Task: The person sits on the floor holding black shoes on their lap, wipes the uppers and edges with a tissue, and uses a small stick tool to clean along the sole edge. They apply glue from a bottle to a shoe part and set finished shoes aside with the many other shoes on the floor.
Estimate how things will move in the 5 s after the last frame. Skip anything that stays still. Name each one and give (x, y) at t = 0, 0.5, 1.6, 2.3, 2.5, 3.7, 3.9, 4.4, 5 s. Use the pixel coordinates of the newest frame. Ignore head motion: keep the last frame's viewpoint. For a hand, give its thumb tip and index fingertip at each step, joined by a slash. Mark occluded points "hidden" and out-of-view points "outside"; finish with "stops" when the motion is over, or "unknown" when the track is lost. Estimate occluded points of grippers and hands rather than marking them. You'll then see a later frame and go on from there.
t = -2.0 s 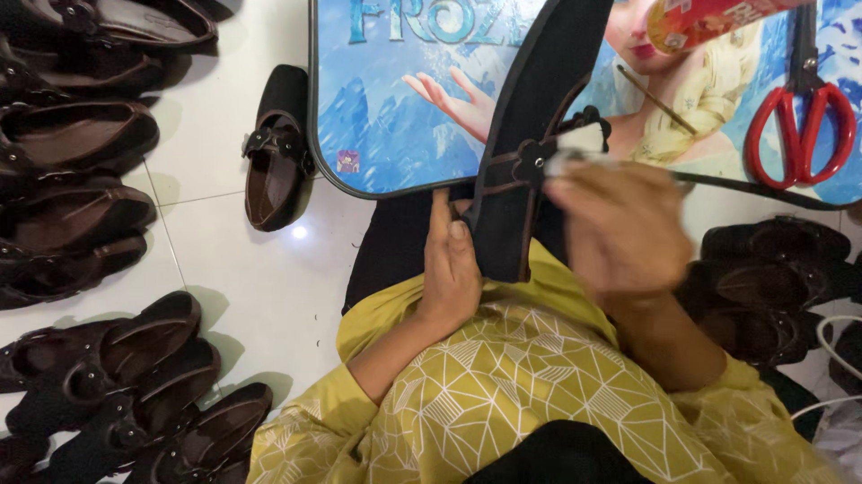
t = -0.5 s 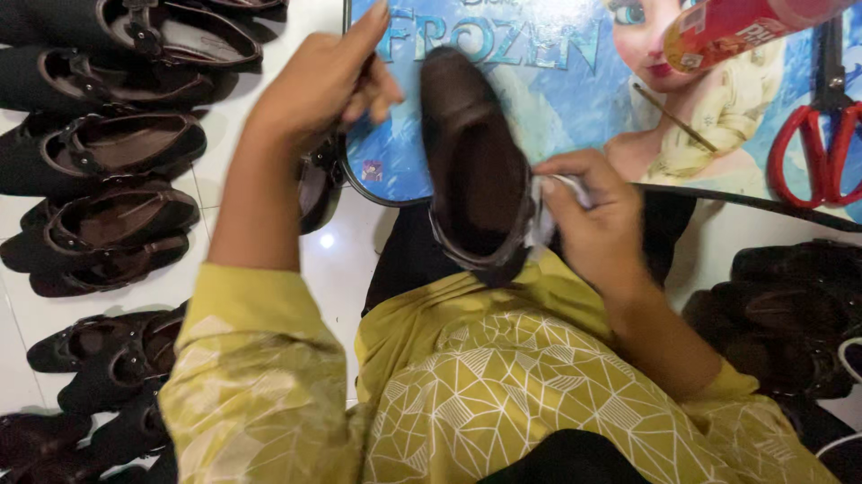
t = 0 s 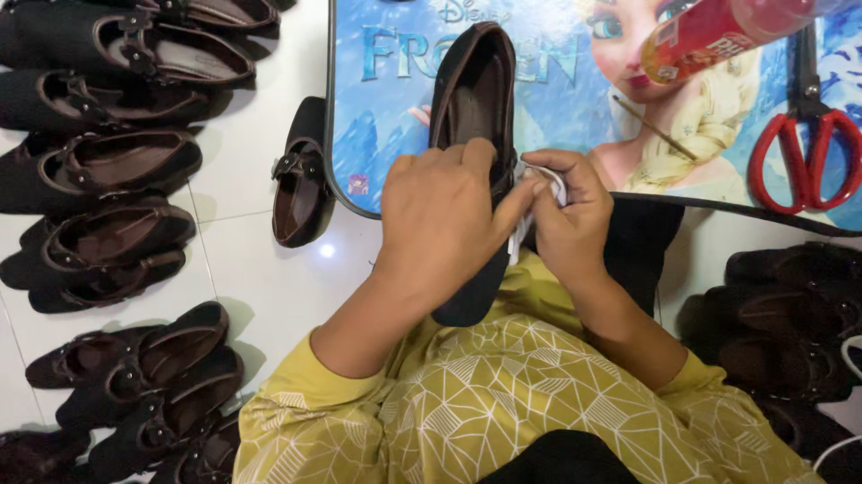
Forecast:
black shoe with flower strap: (474, 141) (468, 175) (442, 179) (447, 182) (451, 180) (452, 175) (457, 175) (455, 175) (468, 171)
white tissue: (536, 195) (569, 194) (519, 221) (511, 231) (496, 223) (513, 238) (516, 220) (501, 246) (514, 226)
left hand: (536, 180)/(485, 174) (489, 212)/(477, 184) (457, 223)/(449, 202) (464, 226)/(453, 201) (470, 231)/(456, 202) (464, 218)/(452, 200) (471, 219)/(457, 198) (468, 217)/(454, 199) (486, 238)/(469, 209)
right hand: (534, 174)/(531, 159) (570, 178)/(577, 166) (494, 214)/(494, 201) (490, 215)/(490, 202) (483, 214)/(481, 200) (490, 221)/(488, 211) (492, 200)/(493, 191) (489, 240)/(486, 226) (495, 215)/(488, 201)

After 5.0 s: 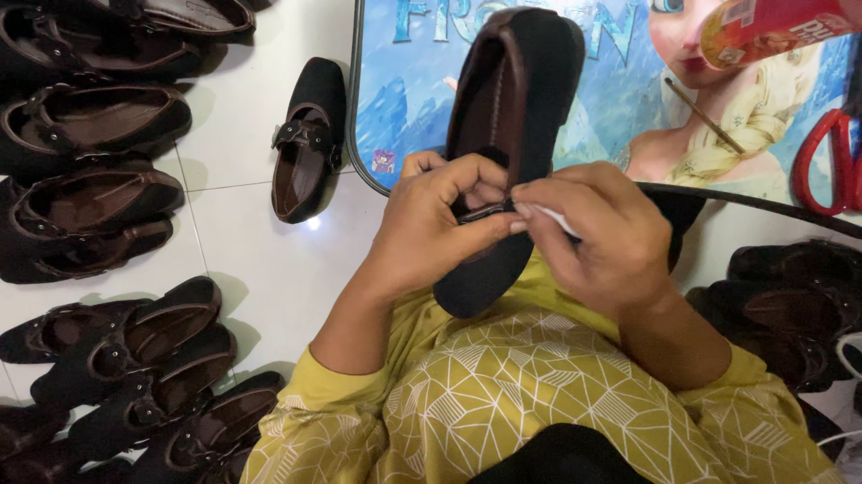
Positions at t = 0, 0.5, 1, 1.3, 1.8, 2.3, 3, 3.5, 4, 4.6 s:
black shoe with flower strap: (505, 155) (509, 158) (477, 155) (467, 157) (467, 156) (468, 151) (469, 150) (470, 147) (474, 149) (481, 147)
white tissue: (555, 219) (586, 216) (639, 212) (608, 216) (570, 217) (596, 183) (582, 197) (605, 179) (588, 179) (583, 181)
left hand: (520, 230)/(502, 197) (521, 228)/(500, 197) (476, 157)/(470, 139) (478, 168)/(460, 138) (475, 164)/(459, 140) (513, 197)/(504, 171) (510, 194)/(505, 167) (509, 190)/(504, 165) stops
right hand: (532, 205)/(530, 190) (564, 201)/(563, 189) (624, 192)/(627, 191) (578, 199)/(585, 187) (539, 200)/(535, 190) (569, 169)/(575, 162) (554, 177)/(553, 175) (566, 184)/(567, 180) (550, 189)/(552, 183) (532, 212)/(530, 206)

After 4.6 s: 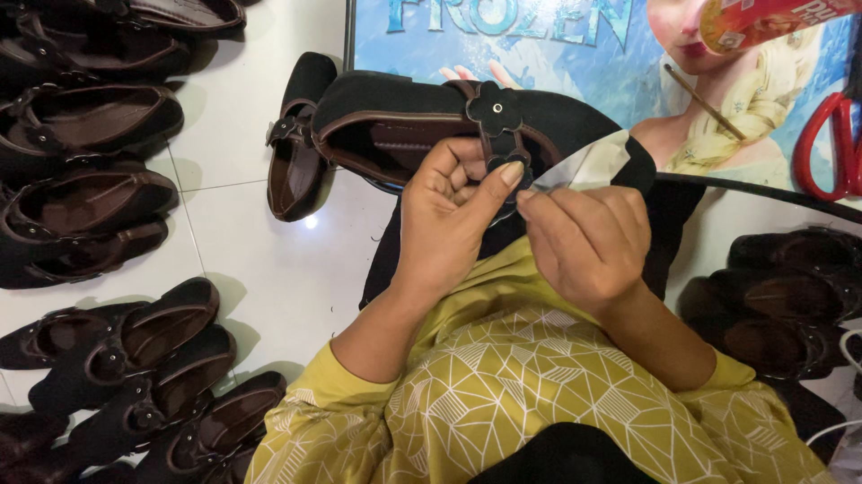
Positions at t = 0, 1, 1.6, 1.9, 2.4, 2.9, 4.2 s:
black shoe with flower strap: (478, 137) (479, 136) (480, 134) (479, 133) (481, 128) (484, 119) (490, 114)
white tissue: (582, 168) (576, 180) (574, 174) (573, 172) (581, 171) (577, 140) (569, 135)
left hand: (510, 173)/(503, 155) (511, 166)/(504, 150) (510, 163)/(504, 148) (511, 158)/(502, 145) (499, 153)/(504, 141) (488, 150)/(484, 97) (499, 130)/(494, 79)
right hand: (532, 201)/(529, 195) (560, 191)/(557, 177) (526, 209)/(517, 199) (530, 206)/(519, 193) (573, 175)/(574, 163) (551, 160)/(550, 150) (520, 177)/(510, 167)

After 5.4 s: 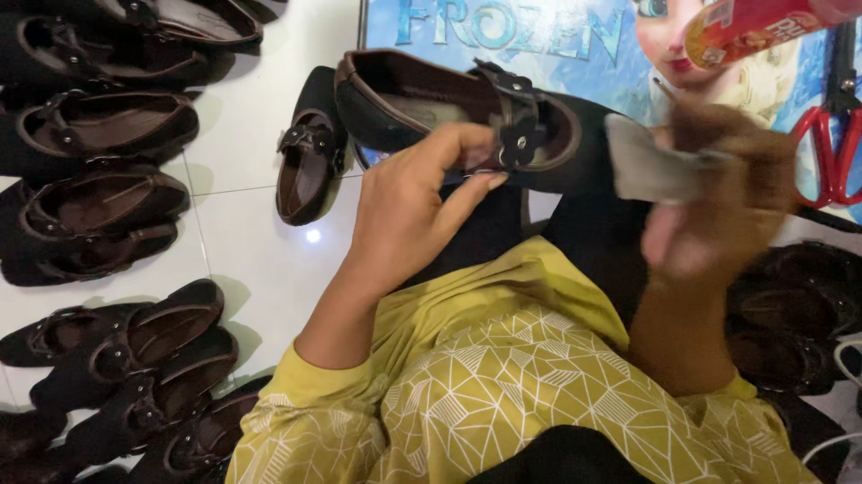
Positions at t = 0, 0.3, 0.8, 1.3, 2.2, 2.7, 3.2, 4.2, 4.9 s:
black shoe with flower strap: (498, 128) (529, 116) (523, 95) (521, 84) (526, 77) (530, 81) (532, 79) stops
white tissue: (653, 164) (697, 232) (601, 166) (505, 101) (550, 137) (531, 155) (548, 144) (574, 128) (594, 141)
left hand: (496, 178)/(484, 140) (485, 132)/(483, 93) (488, 99)/(490, 71) (470, 65)/(488, 47) (512, 80)/outside (511, 82)/outside (513, 80)/(482, 1) (525, 95)/(489, 2) (521, 85)/(489, 5)
right hand: (707, 158)/(710, 155) (791, 169)/(795, 155) (512, 140)/(515, 128) (507, 126)/(505, 112) (529, 112)/(536, 105) (511, 126)/(517, 117) (528, 109)/(541, 105) (560, 84)/(570, 77) (606, 110)/(616, 107)

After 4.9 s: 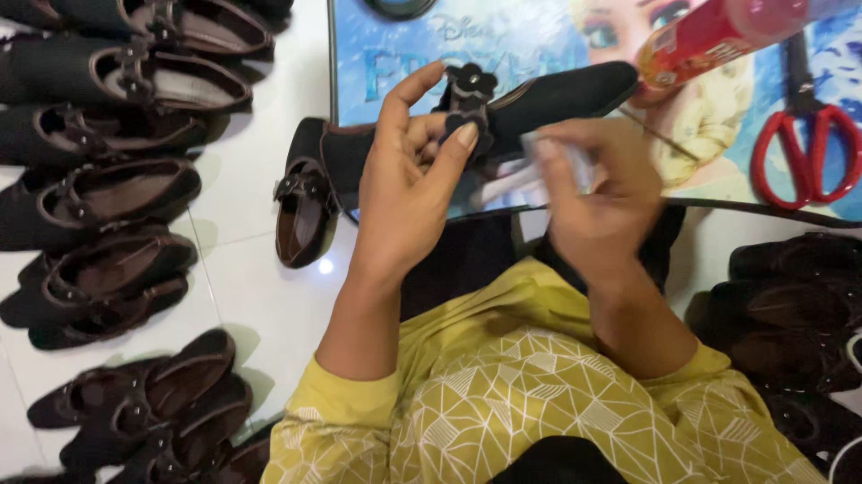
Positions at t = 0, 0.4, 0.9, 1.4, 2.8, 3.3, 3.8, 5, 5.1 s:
black shoe with flower strap: (482, 118) (475, 127) (475, 128) (481, 121) (486, 127) (488, 127) (495, 129) stops
white tissue: (545, 171) outside outside outside outside (836, 70) (531, 183) (551, 184) (551, 185)
plastic bottle with red label: (727, 32) (727, 32) (734, 13) (782, 17) (781, 37) (770, 20) (758, 29) stops
left hand: (471, 130)/(436, 64) (496, 124)/(432, 55) (476, 121)/(431, 60) (503, 120)/(434, 46) (503, 163)/(442, 45) (499, 161)/(451, 48) (479, 145)/(455, 65) (514, 158)/(473, 81) (510, 153)/(473, 79)
right hand: (552, 143)/(560, 140) outside outside (851, 2)/outside (802, 56)/(815, 23) (791, 60)/(808, 26) (533, 165)/(541, 145) (520, 158)/(528, 141) (519, 161)/(530, 145)

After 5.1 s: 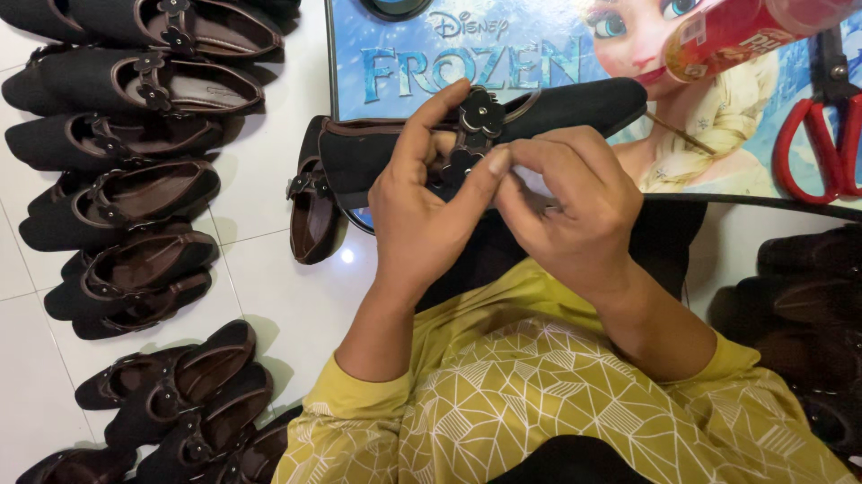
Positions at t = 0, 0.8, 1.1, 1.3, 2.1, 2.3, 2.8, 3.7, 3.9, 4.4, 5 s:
black shoe with flower strap: (485, 132) (483, 130) (481, 130) (480, 129) (478, 129) (479, 129) (479, 131) (474, 138) (473, 137) (468, 140) (462, 139)
white tissue: (536, 188) (494, 186) (508, 180) (497, 182) (495, 189) (492, 194) (500, 195) (569, 200) (552, 165) hidden hidden
left hand: (496, 157)/(458, 86) (474, 151)/(448, 79) (476, 156)/(450, 84) (475, 154)/(457, 84) (472, 152)/(460, 91) (470, 147)/(457, 84) (466, 147)/(456, 88) (475, 175)/(445, 88) (478, 182)/(452, 94) (477, 190)/(452, 91) (475, 195)/(441, 91)
right hand: (506, 165)/(514, 150) (497, 159)/(496, 143) (497, 165)/(499, 159) (497, 156)/(501, 150) (497, 157)/(501, 153) (495, 164)/(498, 161) (487, 173)/(494, 170) (550, 156)/(552, 147) (505, 159)/(510, 144) (486, 165)/(476, 144) (480, 164)/(466, 152)

